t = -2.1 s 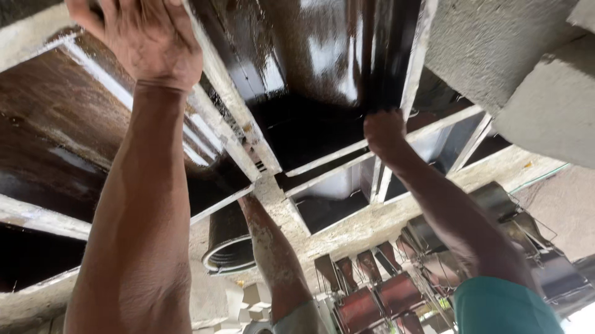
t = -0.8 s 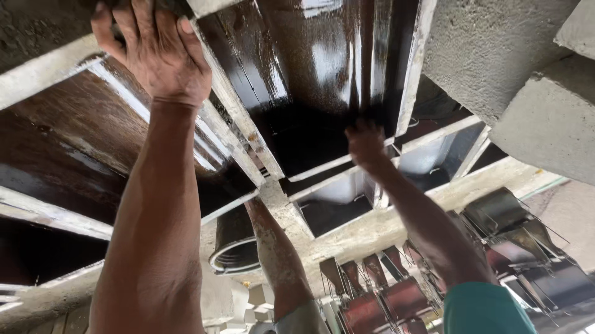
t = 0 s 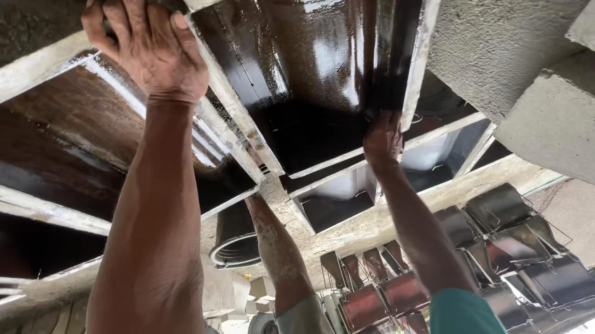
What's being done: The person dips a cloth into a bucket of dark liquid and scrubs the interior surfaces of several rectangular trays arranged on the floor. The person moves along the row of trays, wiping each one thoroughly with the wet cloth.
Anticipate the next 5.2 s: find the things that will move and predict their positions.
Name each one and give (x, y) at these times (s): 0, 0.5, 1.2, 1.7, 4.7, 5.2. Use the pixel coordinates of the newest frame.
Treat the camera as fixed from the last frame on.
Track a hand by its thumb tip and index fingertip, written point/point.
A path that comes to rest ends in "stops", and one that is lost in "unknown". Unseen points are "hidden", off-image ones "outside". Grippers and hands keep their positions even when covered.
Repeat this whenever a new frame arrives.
dark wet cloth: (375, 113) (366, 31) (329, 120) (292, 134) (326, 193) (297, 293)
left hand: (173, 20)/(167, 22) (170, 20)/outside (164, 20)/outside unknown
right hand: (376, 127)/(378, 119) (347, 68)/(374, 28) (342, 145)/(325, 113) (288, 167)/(283, 151) (321, 209)/(328, 193) outside/(264, 309)

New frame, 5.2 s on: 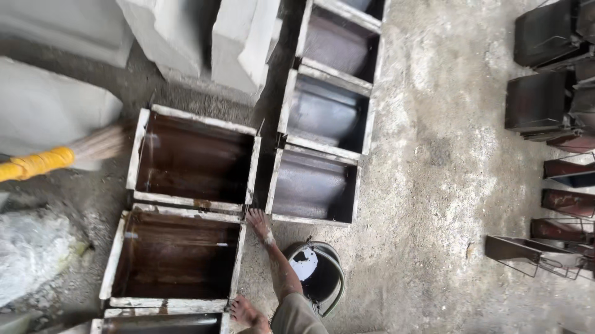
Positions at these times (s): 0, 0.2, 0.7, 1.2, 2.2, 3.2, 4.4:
dark wet cloth: (342, 262) (372, 294) outside outside (486, 273) (311, 262) (341, 306)
right hand: (278, 278)/(256, 255) (267, 327)/(255, 316) outside outside (497, 282)/(490, 269) (321, 267)/(307, 264) (340, 297)/(332, 301)

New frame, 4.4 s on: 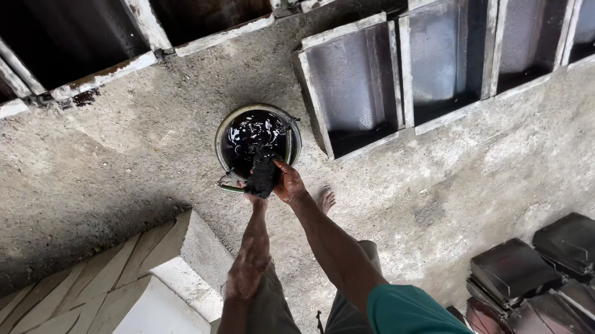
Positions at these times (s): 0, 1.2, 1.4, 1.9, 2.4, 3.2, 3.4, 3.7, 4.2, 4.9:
dark wet cloth: (263, 173) (303, 166) (344, 136) (419, 93) (411, 93) (390, 112) (393, 130) (425, 116) (413, 110) (493, 80)
left hand: (246, 258)/(255, 243) (357, 247)/(333, 231) (355, 235)/(330, 220) (357, 227)/(335, 218) (376, 225)/(353, 217) (377, 222)/(355, 213) (380, 222)/(358, 214) (391, 242)/(367, 243) (443, 218)/(416, 210) (435, 219)/(414, 207)
right hand: (274, 164)/(261, 161) (302, 150)/(294, 152) (346, 126)/(336, 137) (415, 88)/(416, 86) (405, 87)/(407, 83) (388, 109)/(385, 104) (391, 127)/(388, 122) (419, 114)/(417, 110) (410, 108)/(407, 102) (493, 70)/(495, 70)

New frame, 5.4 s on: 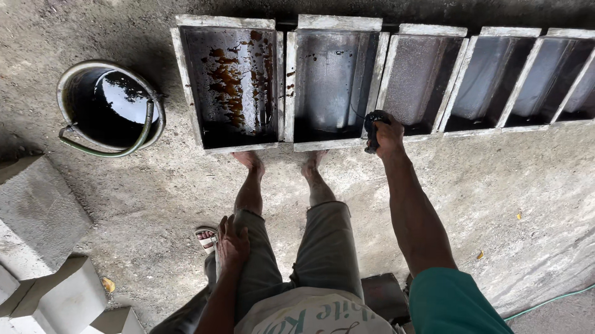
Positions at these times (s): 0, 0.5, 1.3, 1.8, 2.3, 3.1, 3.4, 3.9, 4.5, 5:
dark wet cloth: (374, 129) (385, 132) (376, 113) (416, 115) (466, 125) (477, 97) (464, 112) (475, 132) (559, 107) (575, 91)
left hand: (247, 234)/(235, 220) (281, 240)/(265, 227) (311, 229)/(297, 216) (325, 227)/(312, 216) (341, 227)/(329, 218) (360, 222)/(345, 213) (382, 214)/(367, 204) (365, 224)/(351, 221) (385, 239)/(375, 237) (400, 240)/(390, 239)
right hand: (374, 125)/(377, 117) (386, 130)/(387, 117) (374, 113)/(374, 103) (421, 107)/(419, 107) (471, 115)/(471, 110) (478, 91)/(477, 84) (464, 107)/(463, 97) (475, 132)/(475, 124) (563, 105)/(563, 99) (577, 90)/(573, 90)

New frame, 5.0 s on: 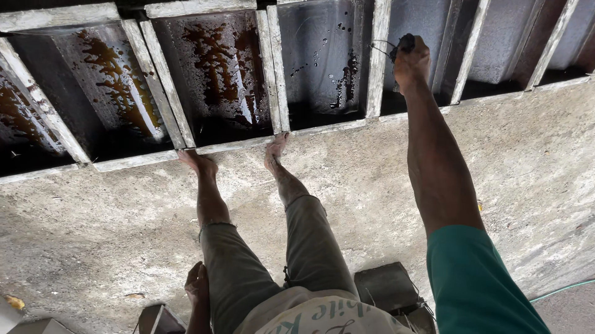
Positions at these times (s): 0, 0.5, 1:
dark wet cloth: (402, 54) (370, 60) (375, 60)
left hand: (202, 269)/(201, 266) (220, 253)/(218, 248) (226, 253)/(222, 245)
right hand: (405, 52)/(399, 53) (369, 35)/(366, 55) (366, 53)/(365, 56)

